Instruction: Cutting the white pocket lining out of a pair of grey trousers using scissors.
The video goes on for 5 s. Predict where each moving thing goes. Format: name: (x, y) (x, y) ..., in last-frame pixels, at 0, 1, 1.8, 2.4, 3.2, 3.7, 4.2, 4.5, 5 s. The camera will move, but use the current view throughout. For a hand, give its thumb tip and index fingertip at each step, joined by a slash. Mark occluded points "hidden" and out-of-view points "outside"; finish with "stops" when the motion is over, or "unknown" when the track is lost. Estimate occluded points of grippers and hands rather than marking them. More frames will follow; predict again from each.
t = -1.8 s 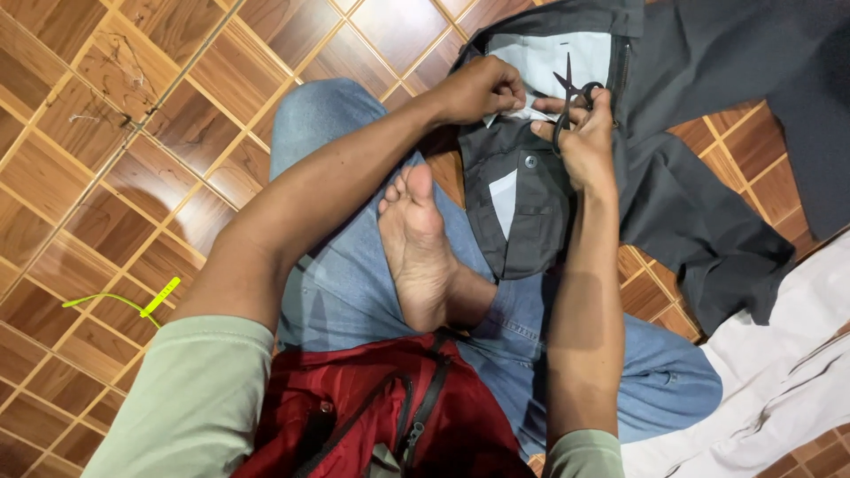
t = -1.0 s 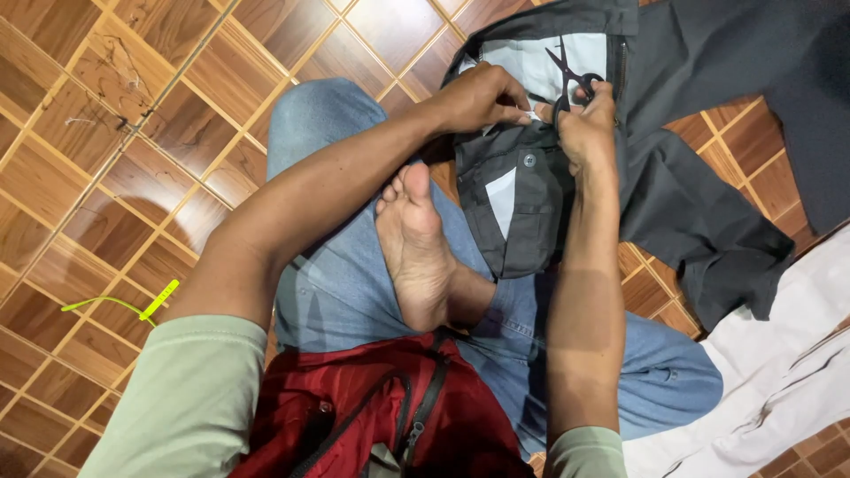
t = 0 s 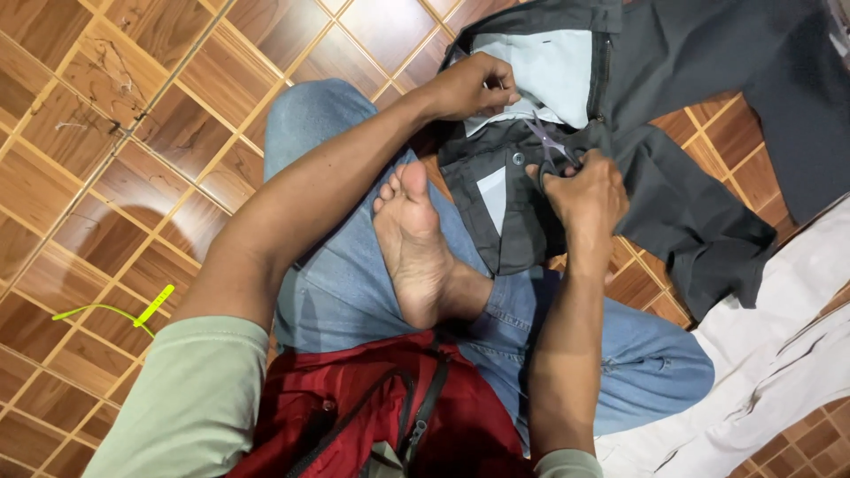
grey trousers with white pocket lining: (618, 119) (619, 121) (632, 133) (616, 123) (625, 131) (626, 105) (650, 166) (663, 221) (680, 231)
black-handled scissors: (549, 146) (547, 178) (601, 163) (580, 150) (554, 178) (642, 118) outside outside (796, 292)
left hand: (516, 101)/(504, 105) (509, 93)/(500, 101) (112, 105)/(89, 118) (475, 136)/(474, 134) (461, 67)/(504, 9) (501, 27)/(505, 38) (570, 66)/(524, 89) (591, 124)/(548, 138) (588, 202)/(613, 174)
right hand: (537, 170)/(573, 180) (519, 185)/(571, 187) (579, 178)/(636, 162) (549, 157)/(592, 146) (548, 208)/(575, 175) (593, 115)/(668, 110) (786, 126)/outside (795, 212)/outside (754, 243)/(792, 264)

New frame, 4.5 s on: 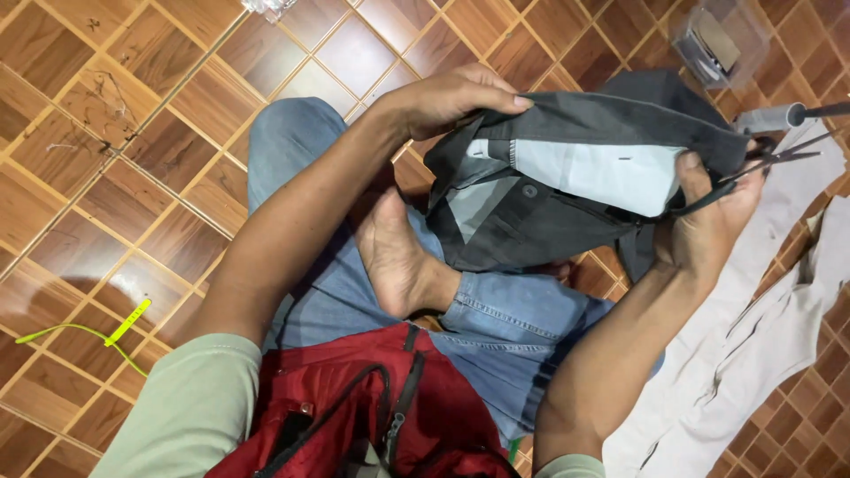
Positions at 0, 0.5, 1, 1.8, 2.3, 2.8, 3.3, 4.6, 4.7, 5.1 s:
grey trousers with white pocket lining: (591, 179) (609, 191) (621, 194) (653, 179) (653, 195) (673, 210) (674, 213) (654, 204) stops
black-handled scissors: (757, 162) (710, 231) (690, 224) (704, 254) (642, 255) (626, 249) (628, 250) (620, 249) stops
left hand: (520, 105)/(489, 120) (530, 172)/(547, 150) (614, 180)/(614, 183) (637, 213)/(644, 199) (614, 209)/(619, 188) (626, 219)/(632, 199) (628, 227)/(630, 208) (589, 207)/(595, 196) stops
right hand: (688, 160)/(724, 139) (669, 194)/(703, 210) (642, 204)/(673, 212) (650, 218)/(699, 228) (600, 270)/(637, 271) (595, 274)/(619, 277) (594, 270)/(617, 277) (584, 279)/(622, 267) (584, 278)/(619, 268) (600, 255)/(629, 258)

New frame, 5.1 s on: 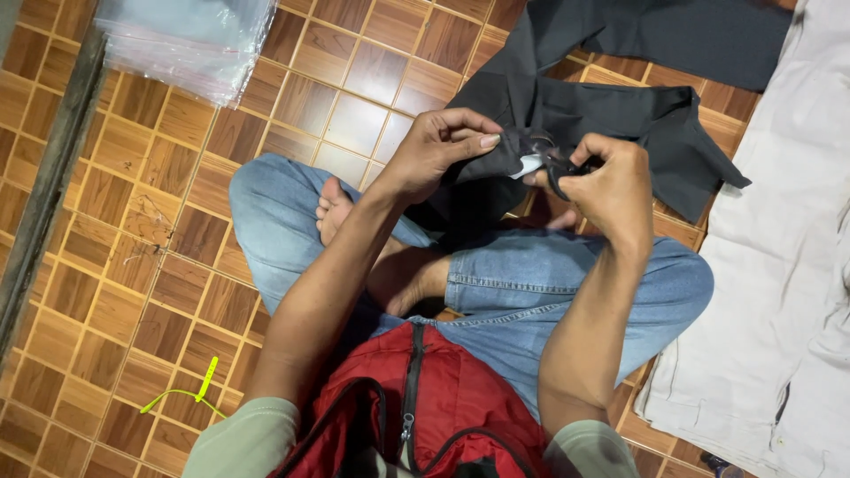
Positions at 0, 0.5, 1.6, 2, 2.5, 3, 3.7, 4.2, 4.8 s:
grey trousers with white pocket lining: (551, 106) (529, 108) (519, 104) (514, 103) (514, 101) (516, 103) (516, 103) (519, 108) (520, 111)
black-handled scissors: (551, 159) (591, 128) (584, 129) (580, 131) (588, 129) (578, 131) (585, 131) (601, 123) (602, 133)
left hand: (490, 141)/(494, 129) (483, 144)/(479, 96) (491, 148)/(482, 130) (481, 137)/(480, 140) (476, 143)/(479, 138) (457, 113)/(464, 126) (471, 141)/(470, 146) (476, 186)/(479, 147) (484, 169)/(478, 153)
right hand: (536, 180)/(567, 171) (524, 153)/(567, 117) (519, 141)/(532, 140) (514, 141)/(525, 144) (519, 138)/(569, 119) (515, 150)/(564, 121) (530, 145)/(581, 118) (549, 133)/(592, 115) (528, 159)/(555, 127)

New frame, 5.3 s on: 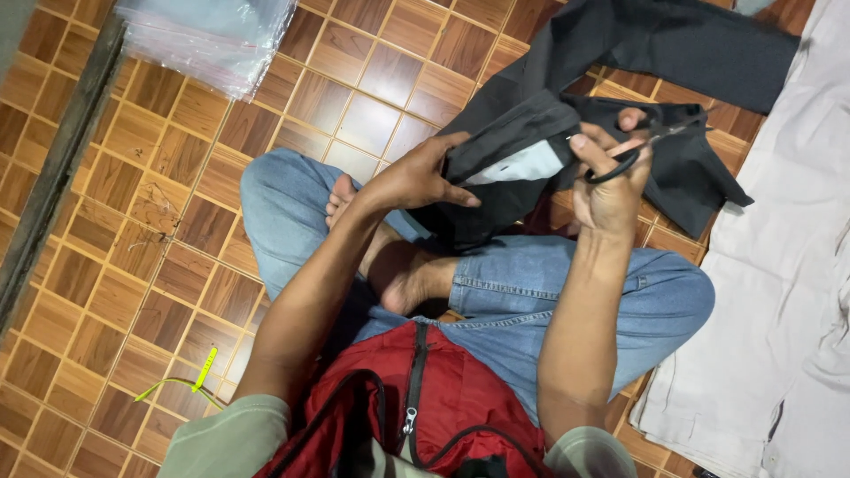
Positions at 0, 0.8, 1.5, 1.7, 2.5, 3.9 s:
grey trousers with white pocket lining: (545, 126) (559, 118) (557, 177) (555, 176) (563, 180) (545, 183)
black-handled scissors: (644, 139) (671, 154) (806, 214) (800, 212) (793, 217) (741, 188)
left hand: (479, 201)/(473, 169) (478, 149)/(489, 109) (441, 151)/(438, 162) (449, 171)/(454, 168) (467, 141)/(466, 174) (430, 89)/(450, 110)
right hand: (578, 142)/(628, 126) (605, 133)/(665, 136) (730, 185)/(788, 184) (723, 195)/(773, 183) (709, 213)/(762, 198) (666, 210)/(708, 169)

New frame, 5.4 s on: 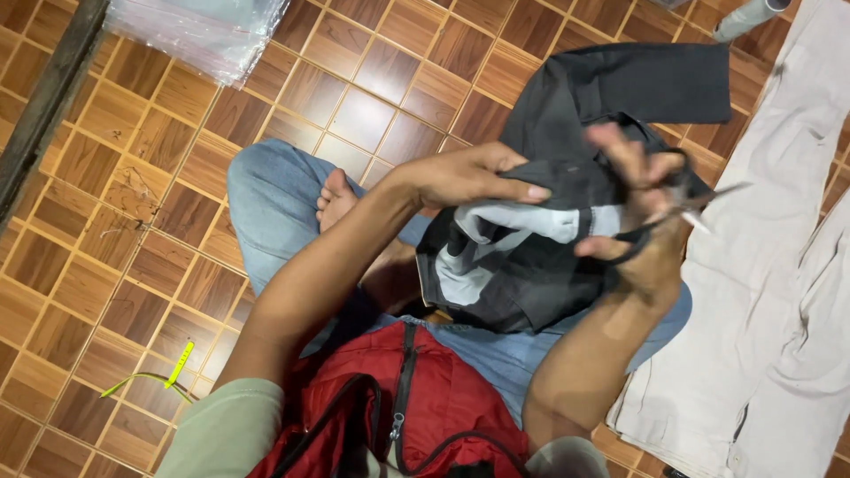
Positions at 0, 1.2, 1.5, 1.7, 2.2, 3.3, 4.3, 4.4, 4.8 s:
black-handled scissors: (684, 206) (703, 200) (710, 192) (708, 189) (716, 189) (714, 175) (749, 229) (755, 227) (759, 218)
left hand: (536, 194)/(520, 204) (495, 175)/(493, 196) (497, 164)/(495, 187) (487, 156)/(513, 175) (487, 198)/(509, 187) (495, 234)/(522, 180) (448, 180)/(462, 178) (448, 187)/(479, 167) (430, 158)/(434, 169)
right hand: (583, 235)/(651, 196) (622, 223)/(671, 179) (632, 214)/(663, 205) (630, 210)/(675, 170) (645, 210)/(688, 174) (647, 191)/(679, 169) (665, 242)/(721, 206) (672, 237)/(725, 204) (679, 221)/(728, 197)

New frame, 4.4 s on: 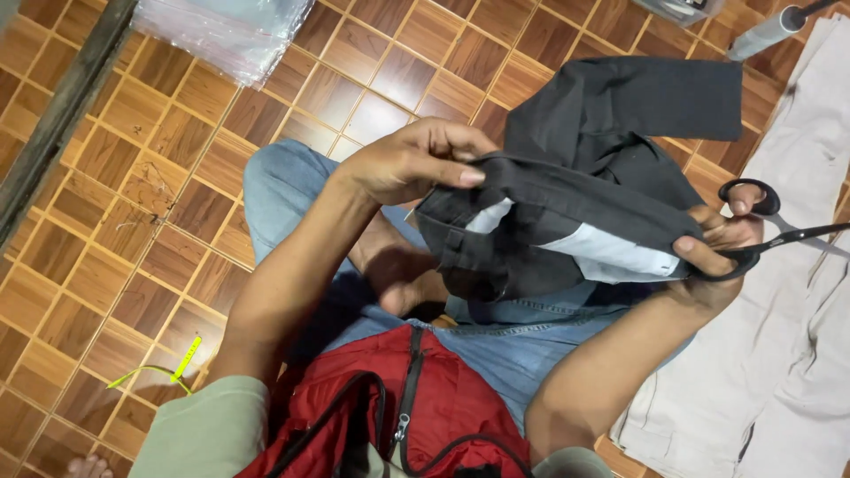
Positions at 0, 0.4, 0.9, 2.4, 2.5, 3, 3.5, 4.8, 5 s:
grey trousers with white pocket lining: (571, 193) (577, 188) (550, 181) (549, 184) (549, 185) (553, 182) (557, 181) (566, 182) (568, 181)
black-handled scissors: (770, 236) (774, 227) (723, 224) (762, 228) (761, 229) (761, 225) (755, 225) (743, 211) (739, 205)
left hand: (465, 185)/(497, 166) (445, 156)/(448, 167) (431, 156)/(431, 135) (441, 162)/(444, 162) (440, 172)/(441, 166) (430, 196)/(460, 153) (445, 199)/(472, 157) (522, 207)/(527, 196) (530, 186)/(536, 180)
right hand: (685, 244)/(741, 212) (693, 227)/(744, 205) (653, 240)/(708, 210) (698, 236)/(742, 213) (699, 238)/(740, 216) (700, 235)/(734, 215) (695, 233)/(740, 216) (677, 221)/(718, 198) (675, 216)/(713, 193)

